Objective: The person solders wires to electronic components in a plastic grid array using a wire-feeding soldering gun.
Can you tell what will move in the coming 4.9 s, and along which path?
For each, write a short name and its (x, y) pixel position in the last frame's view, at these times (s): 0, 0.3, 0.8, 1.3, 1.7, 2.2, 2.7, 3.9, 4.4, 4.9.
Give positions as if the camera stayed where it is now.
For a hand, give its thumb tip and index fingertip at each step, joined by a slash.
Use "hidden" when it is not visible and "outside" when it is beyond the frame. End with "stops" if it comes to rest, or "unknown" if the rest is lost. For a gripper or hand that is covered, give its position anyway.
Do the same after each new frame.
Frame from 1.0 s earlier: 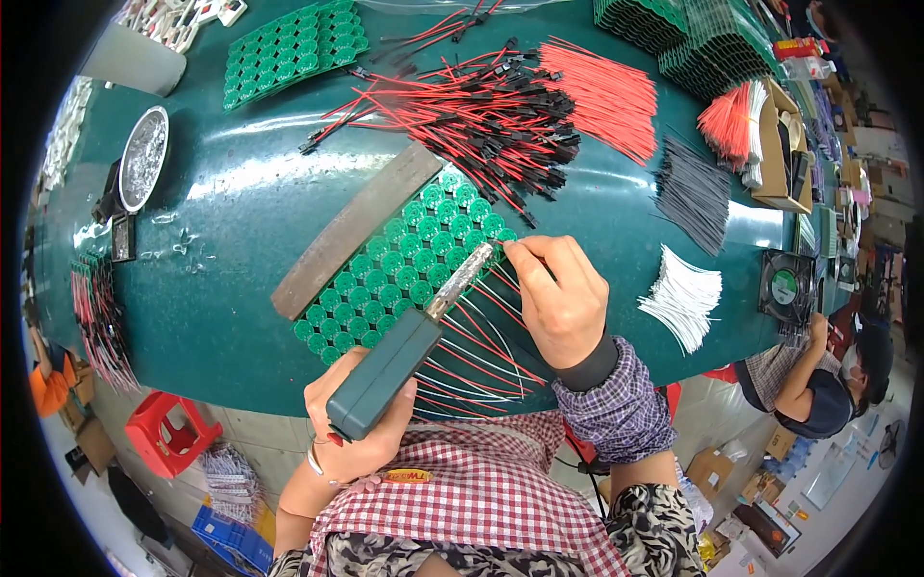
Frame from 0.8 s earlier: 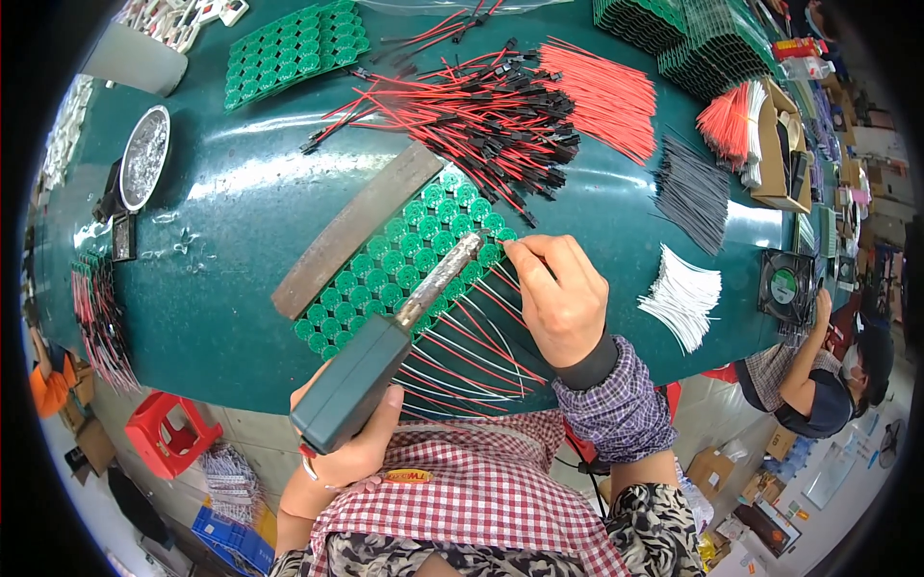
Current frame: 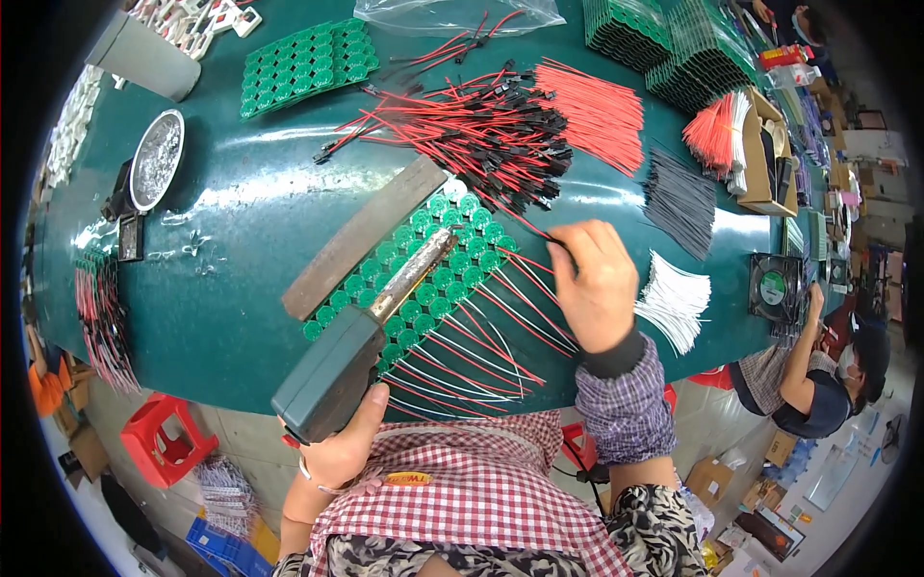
dark green soldering gun: (349, 352) (337, 346) (352, 361) (384, 367) (394, 366) (382, 370) (384, 364) (371, 365) (359, 363) (344, 365)
red and black connector wire: (531, 228) (532, 233) (503, 250) (499, 253) (499, 253) (499, 255) (495, 258) (494, 255) (525, 260) (525, 260)
red and black connector wire: hidden hidden hidden hidden hidden hidden hidden hidden (529, 210) (531, 233)
left hand: (374, 390)/(353, 350) (371, 388)/(348, 348) (374, 400)/(349, 360) (401, 400)/(389, 374) (405, 401)/(397, 381) (395, 404)/(386, 379) (400, 398)/(388, 370) (394, 403)/(381, 381) (379, 400)/(361, 365) (369, 401)/(345, 365)
right hand: (560, 248)/(560, 236) (546, 244)/(552, 229) (517, 265)/(513, 258) (508, 278)/(494, 265) (509, 280)/(495, 265) (508, 275)/(498, 266) (505, 270)/(501, 260) (507, 268)/(498, 257) (548, 228)/(556, 221) (539, 235)/(547, 229)

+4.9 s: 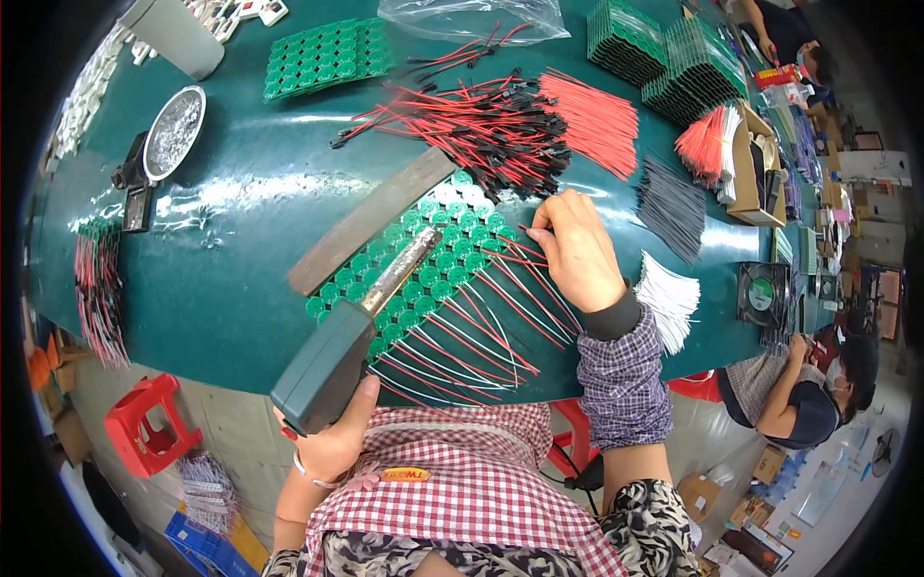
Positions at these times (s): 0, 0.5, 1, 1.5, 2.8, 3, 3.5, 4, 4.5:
dark green soldering gun: (342, 346) (359, 355) (380, 360) (383, 363) (377, 365) (384, 363) (370, 372) (360, 362) (355, 356)
red and black connector wire: (528, 229) (481, 259) (481, 258) (481, 258) (483, 258) (482, 258) (482, 259) (482, 266) (482, 266)
left hand: (365, 384)/(343, 346) (379, 389)/(363, 367) (391, 391)/(383, 368) (391, 399)/(385, 379) (390, 397)/(384, 379) (393, 397)/(386, 377) (385, 406)/(377, 386) (383, 395)/(369, 378) (372, 392)/(355, 359)
right hand: (536, 232)/(544, 226) (497, 270)/(490, 259) (495, 281)/(482, 263) (493, 280)/(481, 265) (493, 277)/(484, 264) (492, 276)/(484, 263) (492, 276)/(483, 263) (498, 245)/(494, 238) (578, 238)/(584, 231)

